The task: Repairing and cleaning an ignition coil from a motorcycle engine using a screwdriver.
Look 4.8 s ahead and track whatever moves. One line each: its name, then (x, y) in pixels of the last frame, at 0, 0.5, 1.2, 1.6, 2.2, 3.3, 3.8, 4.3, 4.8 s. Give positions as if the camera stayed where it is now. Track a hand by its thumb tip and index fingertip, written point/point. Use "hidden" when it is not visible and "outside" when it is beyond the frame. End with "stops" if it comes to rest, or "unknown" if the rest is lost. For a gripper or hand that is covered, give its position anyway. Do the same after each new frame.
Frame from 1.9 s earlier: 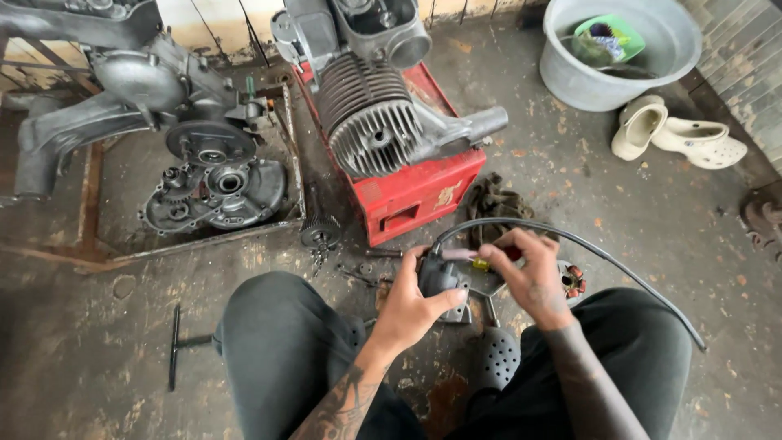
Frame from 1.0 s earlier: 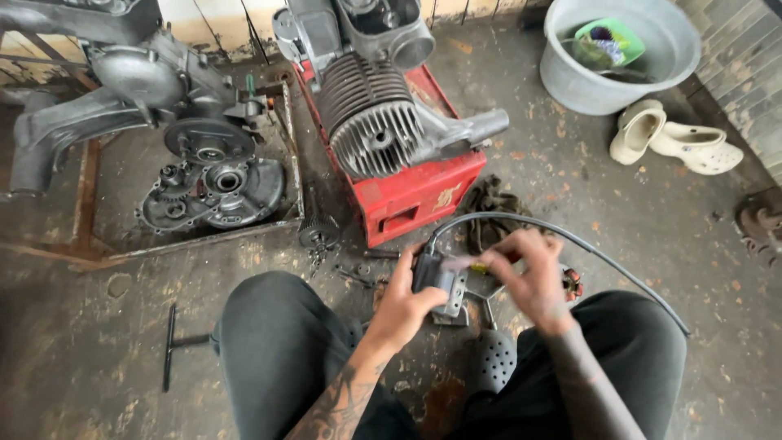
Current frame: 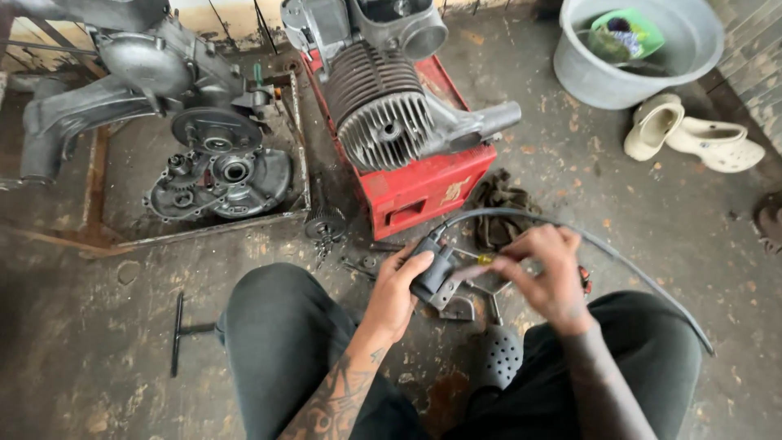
red and pink toothbrush: (486, 266) (458, 301) (489, 267) (474, 290) (469, 288) (474, 252) (476, 253) (472, 246) (472, 255)
left hand: (434, 256)/(439, 246) (417, 247)/(430, 253) (429, 252)/(436, 258) (438, 254)/(437, 253) (431, 249)/(436, 252) (419, 249)/(420, 248) (420, 248)/(422, 244) (409, 246)/(415, 238) (405, 247)/(420, 242)
right hand: (485, 270)/(500, 259) (463, 294)/(478, 278) (483, 276)/(500, 263) (474, 288)/(490, 272) (470, 283)/(485, 270) (485, 256)/(487, 262) (477, 257)/(471, 266) (477, 254)/(478, 271) (479, 255)/(485, 279)

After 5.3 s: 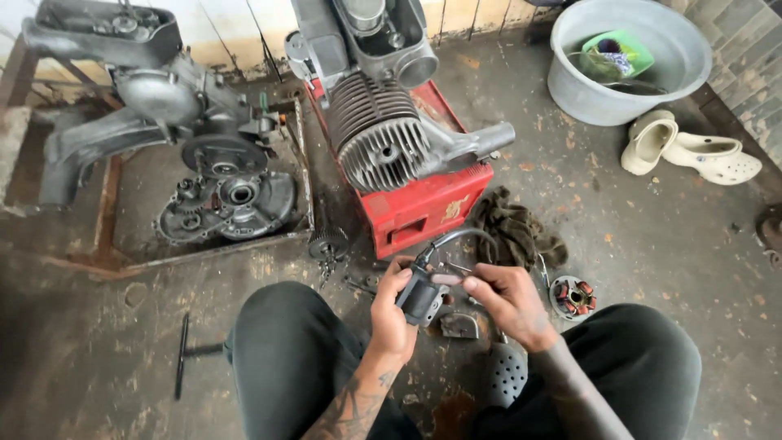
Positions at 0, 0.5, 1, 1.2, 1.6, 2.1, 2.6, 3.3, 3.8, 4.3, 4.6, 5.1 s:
red and pink toothbrush: (462, 281) (470, 276) (465, 281) (463, 271) (452, 288) (451, 275) (464, 276) (463, 274) (454, 281) (522, 235) (522, 234) (512, 239)
right hand: (468, 274)/(482, 297) (473, 271)/(481, 287) (467, 282)/(478, 289) (464, 277)/(477, 290) (459, 283)/(479, 291) (460, 275)/(479, 287) (475, 278)/(494, 289) (468, 276)/(489, 296) (460, 282)/(485, 298) (530, 240)/(533, 278) (530, 240)/(531, 265) (517, 245)/(519, 268)

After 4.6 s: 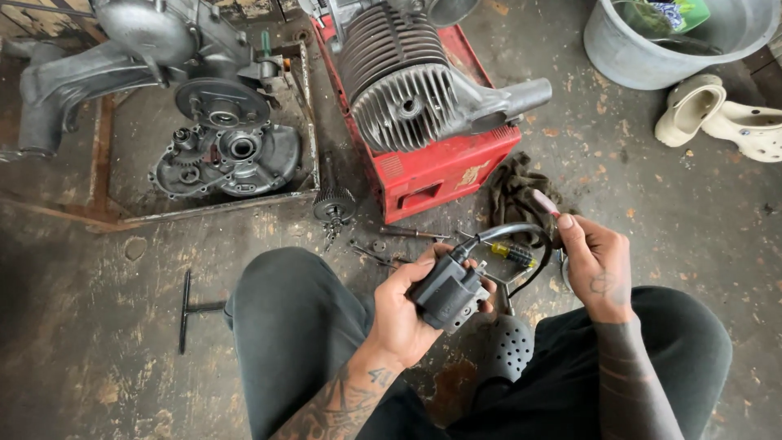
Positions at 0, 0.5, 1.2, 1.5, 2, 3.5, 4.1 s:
red and pink toothbrush: (556, 214) (544, 219) (482, 292) (487, 287) (492, 272) (501, 257) (478, 276)
left hand: (428, 266)/(451, 248) (429, 262)/(452, 249) (449, 261)/(461, 257) (448, 260)/(460, 258) (447, 271)/(458, 259) (388, 238)/(447, 255) (426, 243)/(442, 252)
right hand: (566, 222)/(562, 248) (551, 227)/(548, 251) (494, 285)/(510, 281) (490, 289)/(503, 278) (496, 266)/(503, 250) (492, 270)/(507, 256) (476, 284)/(494, 266)

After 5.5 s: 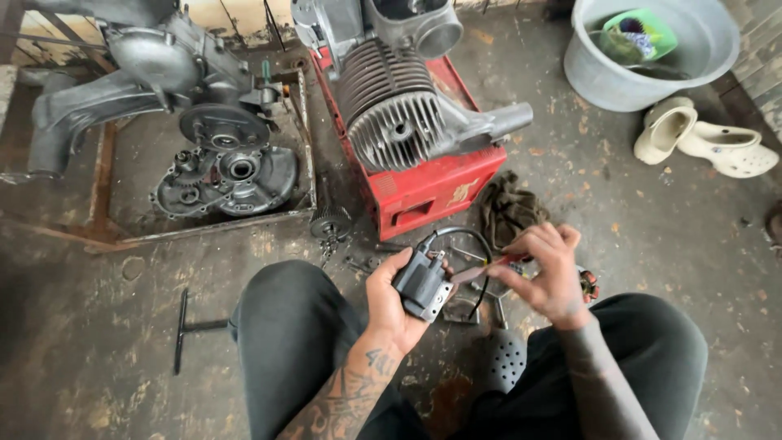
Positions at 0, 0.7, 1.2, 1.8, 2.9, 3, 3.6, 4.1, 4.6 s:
red and pink toothbrush: (487, 268) (484, 275) (455, 276) (473, 272) (480, 259) (455, 274) (464, 272) stops
left hand: (405, 243)/(427, 250) (397, 241)/(420, 246) (406, 250)/(422, 255) (397, 245)/(420, 254) (401, 246)/(422, 256) (395, 249)/(417, 252) (390, 252)/(412, 253) (383, 249)/(403, 251) (388, 254)/(409, 250)
right hand: (476, 281)/(494, 263) (476, 286)/(496, 267) (463, 275)/(480, 265) (476, 269)/(496, 264) (475, 264)/(493, 256) (460, 279)/(479, 267) (466, 279)/(479, 270) (465, 273)/(480, 263) (463, 268)/(479, 262)

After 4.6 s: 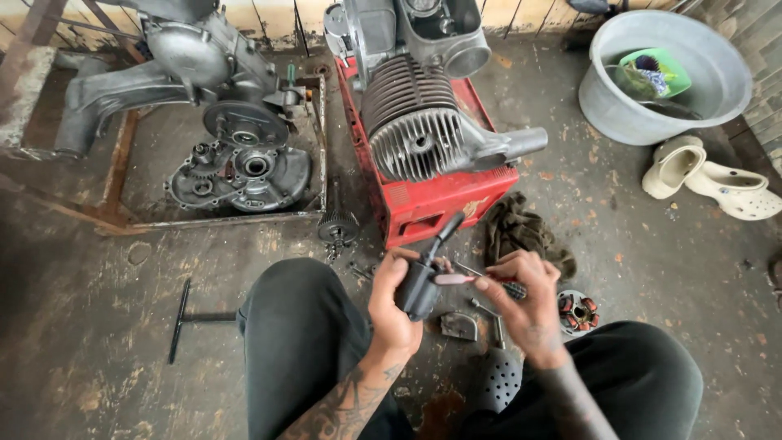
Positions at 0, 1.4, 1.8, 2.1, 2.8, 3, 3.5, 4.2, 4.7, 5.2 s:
black ignition coil with cable: (418, 291) (436, 286) (439, 291) (445, 292) (445, 295) (442, 298) (426, 293) (423, 297) (418, 311) (437, 293)
red and pink toothbrush: (474, 280) (468, 263) (461, 291) (461, 293) (511, 265) (562, 243) (536, 249) (553, 281) (555, 295) (536, 260)
left hand: (399, 263)/(420, 260) (397, 241)/(429, 257) (400, 241)/(436, 260) (407, 241)/(445, 259) (423, 265)/(460, 266) (405, 257)/(455, 268) (397, 248)/(436, 257) (436, 264)/(443, 271) (435, 278)/(439, 287) (437, 252)/(451, 261)
right hand: (473, 281)/(489, 277) (465, 273)/(483, 262) (465, 295)/(479, 281) (465, 293)/(483, 282) (510, 268)/(525, 267) (567, 241)/(560, 251) (508, 263)/(515, 253) (528, 282)/(520, 262) (530, 295)/(523, 280) (519, 265)/(516, 249)

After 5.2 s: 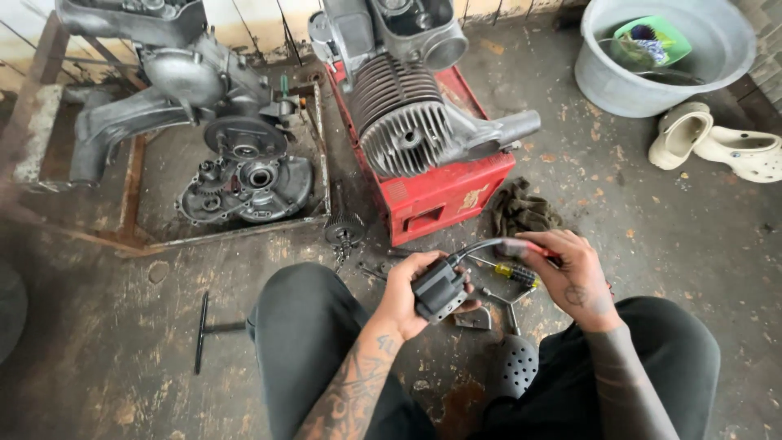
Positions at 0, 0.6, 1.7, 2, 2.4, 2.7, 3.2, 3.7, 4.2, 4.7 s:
black ignition coil with cable: (439, 290) (443, 287) (434, 293) (433, 289) (423, 279) (419, 277) (425, 284) (426, 287) stops
red and pink toothbrush: (535, 249) (468, 281) (512, 261) (493, 265) (462, 295) (454, 300) (489, 284) (466, 282) (486, 262) (492, 263)
left hand: (434, 248)/(450, 257) (432, 260)/(442, 254) (407, 257)/(431, 250) (405, 257)/(424, 251) (390, 252)/(422, 250) (388, 246)/(424, 248) (395, 244)/(429, 253) (389, 249)/(414, 250) (386, 255)/(413, 257) (389, 258)/(412, 256)
right hand: (518, 256)/(515, 239) (472, 282)/(485, 273) (508, 263)/(522, 260) (491, 267)/(506, 260) (474, 292)/(488, 279) (461, 297)/(477, 286) (484, 287)/(498, 279) (473, 276)/(487, 269) (482, 267)/(496, 261) (489, 272)/(503, 266)

